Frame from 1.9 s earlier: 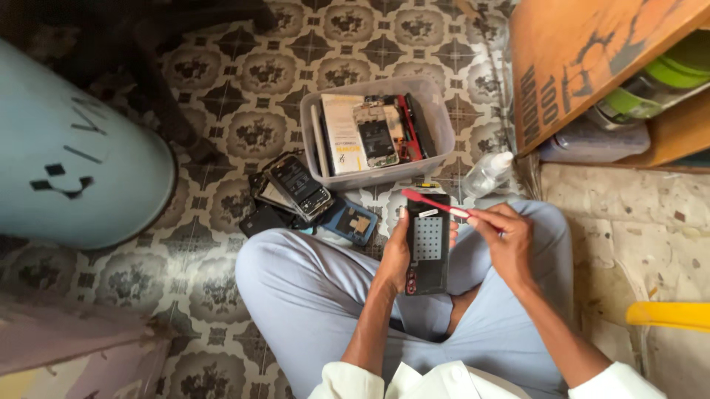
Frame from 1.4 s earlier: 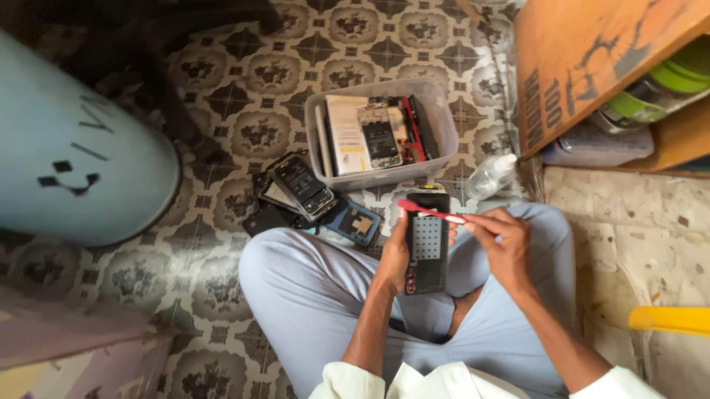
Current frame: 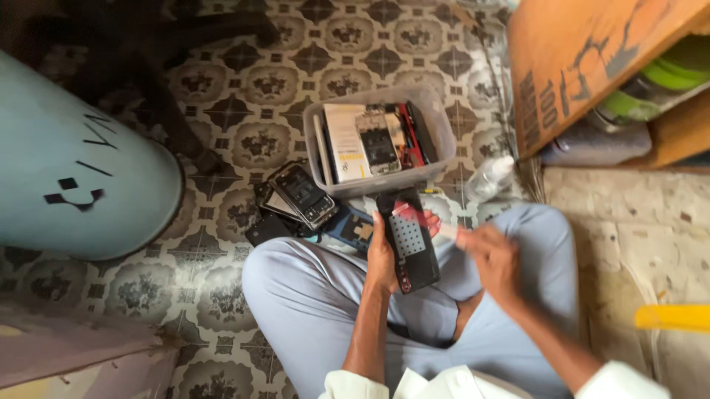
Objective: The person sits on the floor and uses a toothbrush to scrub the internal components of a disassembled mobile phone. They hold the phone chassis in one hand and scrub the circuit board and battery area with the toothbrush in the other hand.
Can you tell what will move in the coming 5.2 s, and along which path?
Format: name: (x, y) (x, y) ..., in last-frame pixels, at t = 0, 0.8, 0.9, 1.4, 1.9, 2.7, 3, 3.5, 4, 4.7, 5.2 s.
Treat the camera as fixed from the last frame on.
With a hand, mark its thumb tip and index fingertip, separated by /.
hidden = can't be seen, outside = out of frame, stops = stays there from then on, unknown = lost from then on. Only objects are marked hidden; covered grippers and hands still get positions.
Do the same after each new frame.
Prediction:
red and white toothbrush: (437, 227) (399, 228) (405, 259) (414, 275) (414, 281) (433, 266) (439, 255) (440, 253) (438, 254) (433, 242) (423, 213)
black phone with dotted grey panel: (408, 241) (401, 235) (391, 225) (380, 221) (365, 216) (367, 219) (366, 220) (372, 216) (374, 214) (389, 223) (402, 231)
left hand: (370, 214)/(417, 205) (347, 217)/(405, 199) (334, 214)/(395, 195) (326, 211)/(385, 185) (315, 212)/(358, 185) (317, 216)/(353, 185) (316, 221)/(353, 188) (324, 211)/(367, 185) (325, 206)/(367, 177) (344, 206)/(394, 188) (360, 207)/(410, 195)
right hand: (468, 240)/(458, 234) (426, 250)/(426, 249) (431, 283)/(428, 268) (438, 297)/(434, 279) (438, 303)/(435, 285) (464, 293)/(457, 276) (463, 275)/(462, 258) (462, 276)/(461, 257) (462, 280)/(460, 260) (455, 265)/(455, 246) (450, 242)/(444, 226)

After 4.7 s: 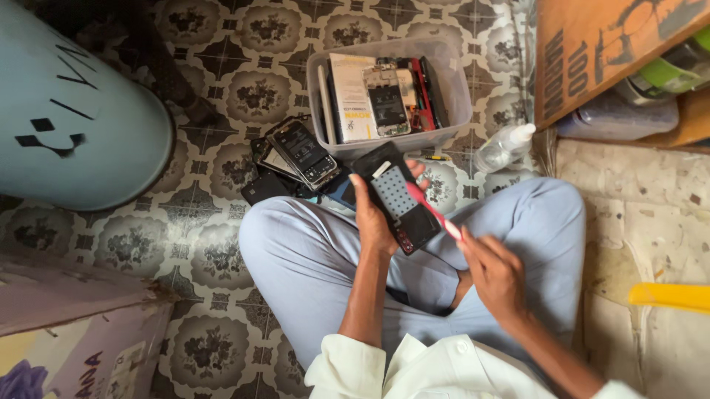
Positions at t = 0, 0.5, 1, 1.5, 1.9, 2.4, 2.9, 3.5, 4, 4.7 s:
red and white toothbrush: (440, 219) (431, 189) (418, 194) (406, 203) (438, 185) (433, 185) (446, 204) (440, 229) (450, 229) (460, 238)
black phone with dotted grey panel: (396, 197) (408, 206) (409, 207) (409, 207) (412, 207) (416, 209) (409, 206) (402, 206) (395, 200) (383, 196)
left hand: (349, 177)/(404, 161) (365, 179)/(419, 170) (366, 183)/(423, 177) (363, 184)/(421, 176) (368, 179)/(415, 174) (372, 183)/(427, 178) (365, 180)/(412, 173) (356, 180)/(412, 171) (347, 179)/(401, 165) (331, 182)/(381, 159)
right hand: (461, 245)/(463, 225) (458, 221)/(452, 204) (440, 220)/(436, 215) (433, 233)/(429, 213) (458, 215)/(458, 199) (453, 214)/(453, 198) (464, 230)/(466, 217) (470, 253)/(464, 249) (480, 254)/(473, 248) (489, 259)/(483, 252)

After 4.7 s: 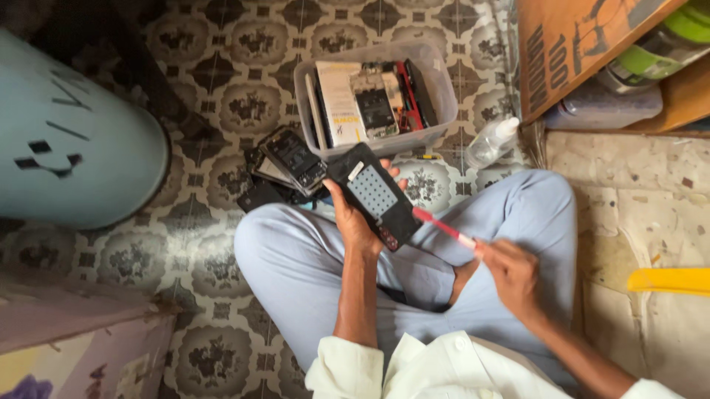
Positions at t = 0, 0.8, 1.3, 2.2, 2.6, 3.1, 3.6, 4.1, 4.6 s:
red and white toothbrush: (455, 234) (433, 254) (421, 249) (468, 241) (449, 236) (437, 214) (436, 176) (461, 161) (451, 175)
black phone with dotted grey panel: (375, 196) (376, 193) (376, 192) (368, 191) (377, 194) (393, 198) (407, 204) (417, 214) (422, 218)
left hand: (323, 184)/(372, 160) (324, 182)/(370, 156) (325, 182)/(369, 155) (315, 186)/(356, 154) (326, 185)/(371, 157) (342, 180)/(398, 158) (365, 179)/(414, 168) (379, 174)/(436, 174) (384, 175)/(447, 185)
right hand: (485, 253)/(478, 247) (463, 276)/(458, 275) (444, 272)/(443, 255) (489, 266)/(491, 248) (472, 259)/(473, 245) (458, 237)/(459, 223) (457, 198)/(459, 187) (493, 177)/(490, 166) (485, 184)/(481, 173)

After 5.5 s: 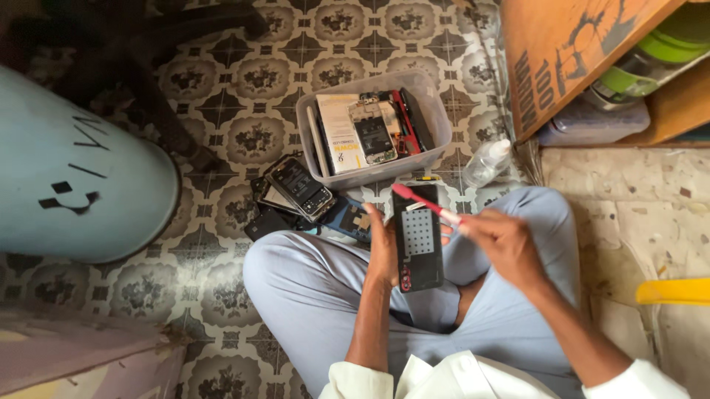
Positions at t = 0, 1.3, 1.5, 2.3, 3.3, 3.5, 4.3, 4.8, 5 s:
red and white toothbrush: (436, 208) (420, 238) (415, 267) (409, 263) (445, 256) (438, 264) (427, 285) (420, 268) (431, 290)
black phone with dotted grey panel: (418, 237) (409, 233) (397, 228) (377, 226) (360, 226) (362, 224) (366, 224) (373, 225) (367, 224)
left hand: (364, 206)/(435, 211) (347, 212)/(416, 196) (335, 214)/(391, 181) (324, 212)/(358, 178) (305, 225)/(331, 185) (306, 224)/(333, 184) (310, 223)/(338, 183) (321, 219)/(349, 181) (312, 220)/(337, 180)
right hand: (465, 230)/(461, 219) (442, 263)/(441, 249) (439, 291)/(436, 276) (435, 288)/(433, 273) (469, 280)/(465, 267) (467, 287)/(460, 280) (455, 308)/(451, 290) (448, 291)/(445, 277) (455, 312)/(453, 293)

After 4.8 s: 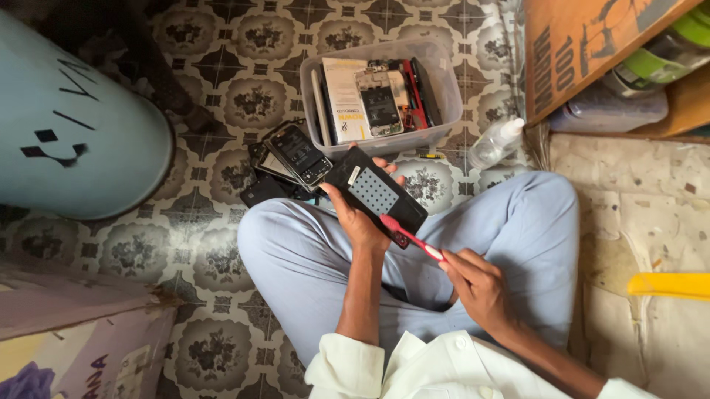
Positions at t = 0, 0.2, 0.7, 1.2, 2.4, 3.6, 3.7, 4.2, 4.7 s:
red and white toothbrush: (420, 243) (431, 265) (433, 263) (453, 240) (414, 221) (440, 192) (438, 190) (426, 190) (454, 201)
black phone with dotted grey panel: (376, 196) (370, 195) (374, 196) (369, 196) (397, 202) (392, 219) (400, 220) (382, 206) (301, 168)
left hand: (323, 187)/(353, 149) (313, 187)/(341, 147) (318, 190)/(347, 151) (310, 188)/(342, 147) (349, 180)/(377, 147) (359, 178)/(403, 171) (372, 177)/(413, 175) (350, 163)/(389, 146) (296, 138)/(287, 134)
right hand: (448, 267)/(446, 252) (453, 288)/(453, 269) (454, 285)/(456, 265) (475, 262)/(475, 246) (442, 243)/(437, 227) (465, 208)/(461, 197) (463, 207)/(463, 195) (455, 213)/(448, 203) (474, 223)/(473, 212)

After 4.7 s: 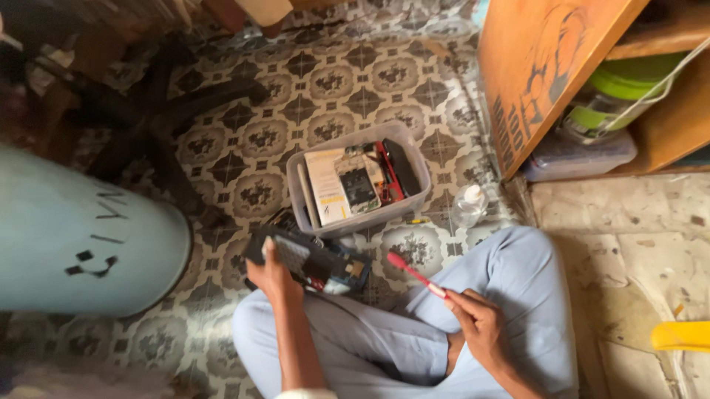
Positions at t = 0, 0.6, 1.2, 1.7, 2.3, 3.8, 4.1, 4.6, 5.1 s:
red and white toothbrush: (426, 282) (444, 265) (474, 257) (479, 253) (385, 241) (355, 289) stops
black phone with dotted grey panel: (291, 256) (271, 238) (263, 246) stops
white opened phone with black battery: (357, 184) (357, 184) (355, 170) (319, 169) (285, 262) (300, 267) (338, 281) stops
small yellow and black screwdriver: (416, 222) (416, 222) (416, 222) (416, 222) (416, 222) hidden (417, 311) (402, 309) (400, 305)
left hand: (270, 240)/(264, 237) (251, 228)/(236, 241) (371, 181)/(335, 173) (334, 174)/(319, 164) (263, 263)/(301, 246) (267, 270)/(306, 240) (302, 286)/(341, 255) (307, 287)/(345, 258) (305, 291)/(344, 261)
right hand: (448, 304)/(447, 291) (450, 290)/(449, 281) (465, 288)/(463, 283) (477, 283)/(471, 280) (412, 234)/(414, 235) (405, 268)/(405, 264) (407, 321)/(395, 306) (390, 318)/(390, 316) (389, 314)/(390, 315)

